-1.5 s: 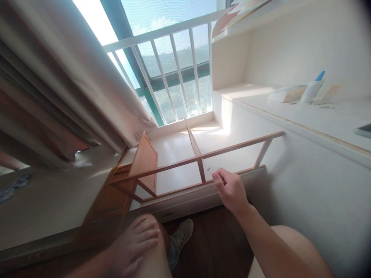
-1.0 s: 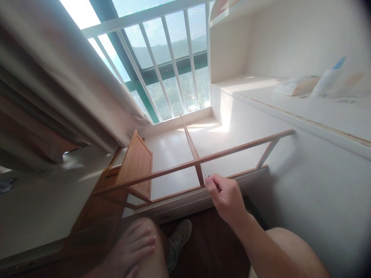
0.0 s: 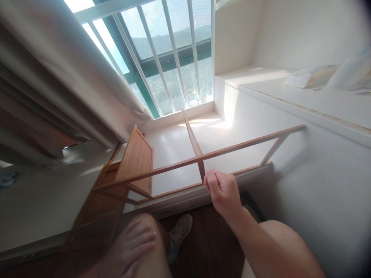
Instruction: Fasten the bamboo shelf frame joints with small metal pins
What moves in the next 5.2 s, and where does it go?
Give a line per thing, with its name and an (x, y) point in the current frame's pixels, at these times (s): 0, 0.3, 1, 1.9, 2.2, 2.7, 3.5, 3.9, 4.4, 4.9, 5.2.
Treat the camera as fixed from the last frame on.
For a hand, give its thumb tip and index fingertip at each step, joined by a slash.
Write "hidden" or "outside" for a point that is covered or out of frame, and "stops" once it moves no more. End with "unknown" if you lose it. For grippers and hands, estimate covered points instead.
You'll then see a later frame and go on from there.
right hand: (209, 173)/(208, 190) (208, 173)/(215, 189) (208, 176)/(217, 191) (208, 176)/(217, 188) (208, 175)/(217, 187) (208, 175)/(216, 188) (210, 172)/(219, 188) (209, 172)/(212, 191) (210, 170)/(208, 191) (210, 170)/(214, 192) (206, 173)/(217, 189)

